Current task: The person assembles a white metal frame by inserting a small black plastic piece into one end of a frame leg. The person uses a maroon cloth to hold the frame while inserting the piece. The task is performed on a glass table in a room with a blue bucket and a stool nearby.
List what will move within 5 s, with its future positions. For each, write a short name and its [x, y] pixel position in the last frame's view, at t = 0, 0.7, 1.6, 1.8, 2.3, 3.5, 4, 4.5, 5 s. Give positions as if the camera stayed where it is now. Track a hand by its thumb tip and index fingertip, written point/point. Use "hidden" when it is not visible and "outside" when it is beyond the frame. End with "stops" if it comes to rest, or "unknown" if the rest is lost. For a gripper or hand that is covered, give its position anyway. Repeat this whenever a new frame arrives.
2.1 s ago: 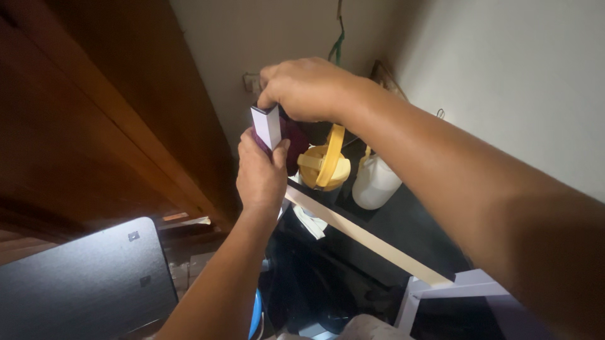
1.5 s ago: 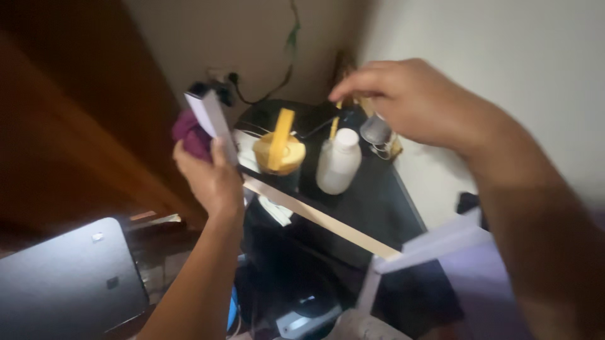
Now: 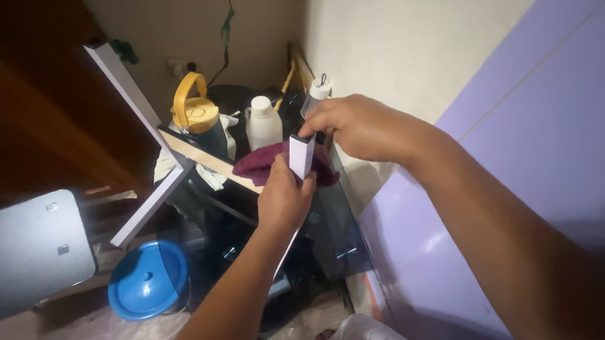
right hand: [340, 131]/[304, 135] [343, 132]/[305, 138] [341, 137]/[305, 144] [340, 135]/[306, 144] [340, 130]/[307, 138] [334, 138]/[307, 145] [339, 132]/[304, 141] [334, 139]/[303, 144] [308, 102]/[305, 115]

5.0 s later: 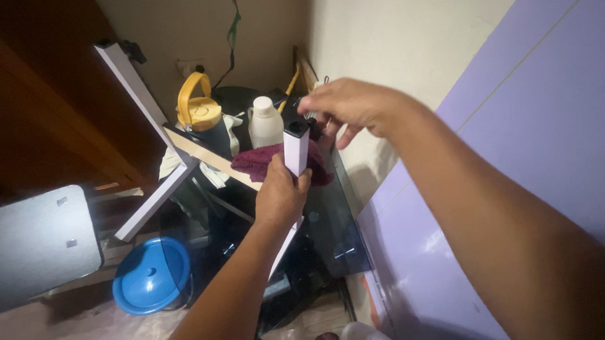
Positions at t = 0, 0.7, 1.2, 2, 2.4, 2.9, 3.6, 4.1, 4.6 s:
maroon cloth: [270, 161] [269, 161] [268, 161] [270, 162] [270, 163] [314, 175] [290, 151] [341, 151] [252, 174]
left hand: [309, 170]/[285, 160] [308, 171]/[284, 161] [308, 171]/[284, 161] [309, 173]/[286, 162] [308, 174]/[287, 161] [307, 179]/[281, 148] [322, 172]/[283, 126] [315, 171]/[296, 135] [316, 156]/[304, 139]
right hand: [303, 103]/[301, 116] [319, 128]/[299, 120] [315, 123]/[298, 119] [307, 121]/[295, 123] [312, 125]/[293, 122] [308, 122]/[294, 116] [311, 125]/[301, 128] [350, 117]/[341, 114] [310, 136]/[295, 140]

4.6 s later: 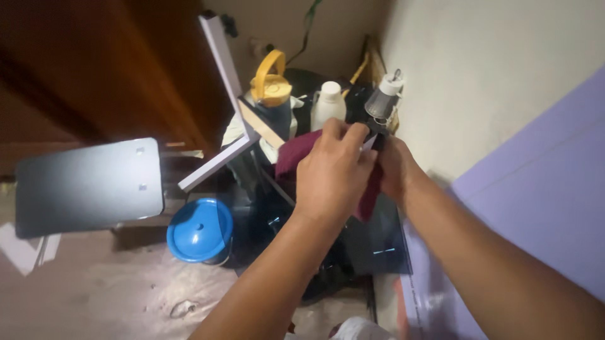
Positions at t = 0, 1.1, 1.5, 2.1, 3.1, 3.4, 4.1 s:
white metal frame: [277, 143] [288, 154] [288, 148] [292, 156] [293, 151] [293, 152] [284, 152]
maroon cloth: [301, 154] [310, 144] [312, 135] [300, 144] [303, 146] [292, 146] [289, 140]
left hand: [373, 156]/[365, 135] [414, 102]/[370, 139] [409, 105]/[359, 119] [391, 114]/[364, 151] [397, 111]/[366, 148] [381, 122]/[346, 141] [405, 121]/[343, 136]
right hand: [370, 130]/[353, 131] [405, 115]/[359, 133] [378, 123]/[358, 118] [381, 128]/[355, 125] [374, 128]/[355, 119] [372, 124]/[351, 124] [385, 131]/[358, 126]

